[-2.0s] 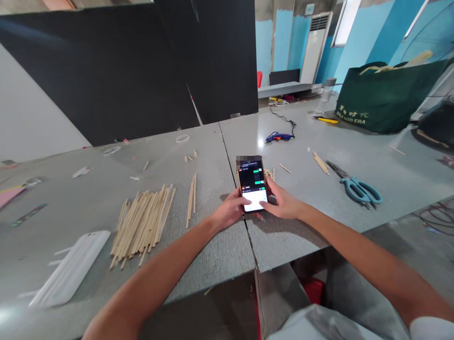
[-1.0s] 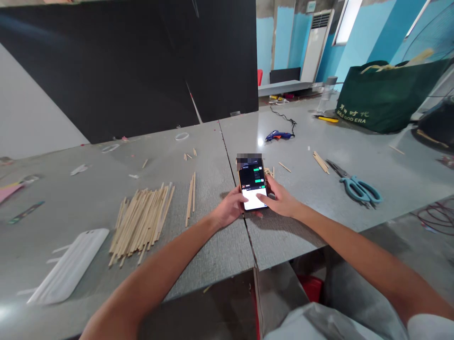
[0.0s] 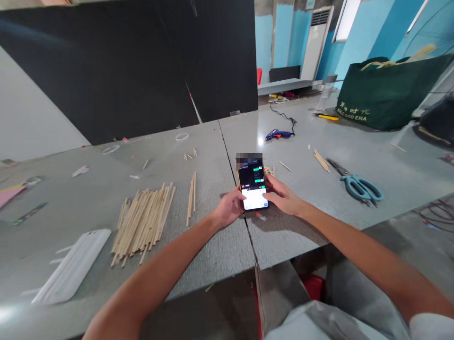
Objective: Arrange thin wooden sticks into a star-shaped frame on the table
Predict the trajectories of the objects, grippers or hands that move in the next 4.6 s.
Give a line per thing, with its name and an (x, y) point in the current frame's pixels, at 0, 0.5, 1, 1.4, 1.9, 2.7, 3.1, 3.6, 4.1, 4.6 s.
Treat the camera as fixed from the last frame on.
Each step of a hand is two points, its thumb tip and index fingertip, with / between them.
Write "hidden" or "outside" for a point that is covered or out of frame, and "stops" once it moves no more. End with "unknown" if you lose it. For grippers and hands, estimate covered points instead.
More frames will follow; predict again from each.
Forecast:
left hand: (247, 198)/(255, 186) (244, 199)/(255, 187) (245, 199)/(255, 187) (244, 200)/(255, 188) (244, 202)/(255, 188) (246, 202)/(255, 188) (256, 204)/(257, 189) (245, 199)/(254, 188) (247, 195)/(256, 187) (246, 199)/(255, 189)

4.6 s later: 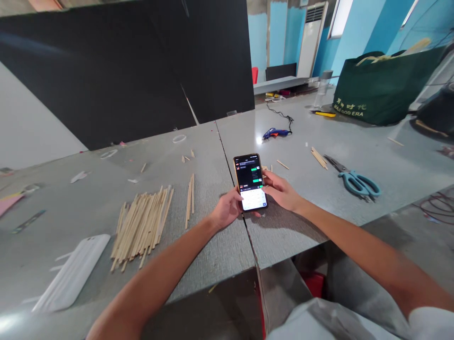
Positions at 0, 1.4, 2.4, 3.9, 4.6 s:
left hand: (244, 199)/(252, 188) (251, 202)/(254, 188) stops
right hand: (260, 188)/(251, 176) (261, 195)/(250, 176) (255, 195)/(252, 176) (252, 195)/(252, 175) (251, 197)/(252, 170)

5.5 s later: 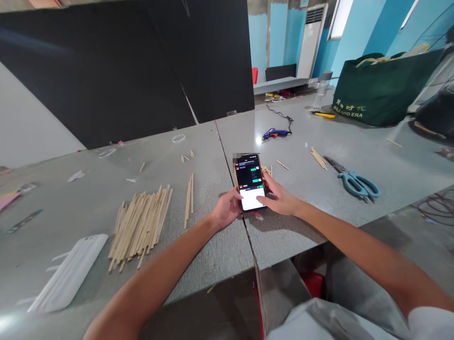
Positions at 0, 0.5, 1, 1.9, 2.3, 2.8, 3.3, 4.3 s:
left hand: (244, 198)/(253, 187) (249, 200)/(254, 188) (244, 199)/(253, 188) (243, 197)/(251, 188) (243, 198)/(252, 187) (243, 198)/(252, 188) (253, 195)/(254, 188) (245, 195)/(252, 187)
right hand: (254, 200)/(251, 170) (254, 198)/(251, 171) (257, 199)/(252, 171) (255, 200)/(252, 170) (252, 195)/(250, 171) (257, 197)/(250, 173) (259, 198)/(249, 173) (257, 187)/(250, 176)

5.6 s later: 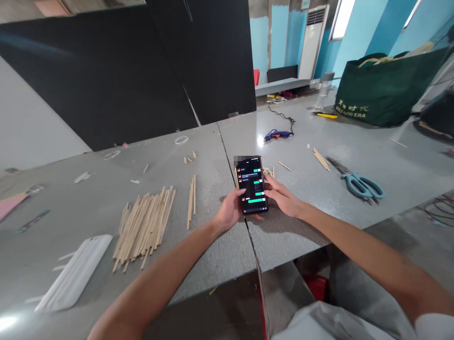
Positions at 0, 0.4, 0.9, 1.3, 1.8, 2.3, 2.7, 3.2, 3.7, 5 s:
black smartphone: (251, 185) (252, 185) (252, 185) (252, 186) (259, 189) stops
left hand: (246, 189)/(257, 187) (246, 189)/(257, 186) (247, 189)/(258, 186) (246, 193)/(255, 186) (249, 198)/(261, 190) (250, 199)/(262, 191) (250, 198)/(262, 191) (250, 197)/(263, 191) (250, 196)/(263, 192) (251, 200)/(261, 192)
right hand: (262, 192)/(250, 175) (262, 191)/(250, 173) (263, 191)/(251, 175) (263, 189)/(251, 177) (268, 179)/(265, 158) (268, 183)/(267, 157) (269, 184)/(267, 158) (270, 185)/(267, 159) (269, 186)/(267, 157) (271, 179)/(266, 159)

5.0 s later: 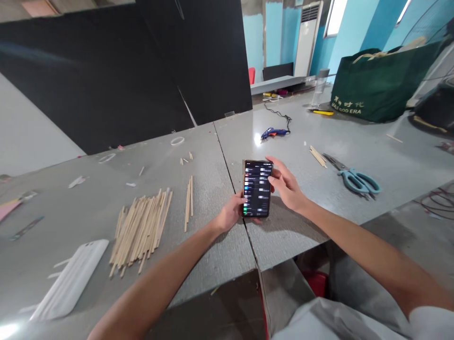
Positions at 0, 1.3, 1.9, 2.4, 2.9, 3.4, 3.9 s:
left hand: (248, 200)/(259, 191) (267, 219)/(254, 180) (268, 219)/(254, 182) (263, 220)/(260, 190) (262, 219)/(260, 192) (260, 218)/(260, 191) (255, 218)/(261, 191)

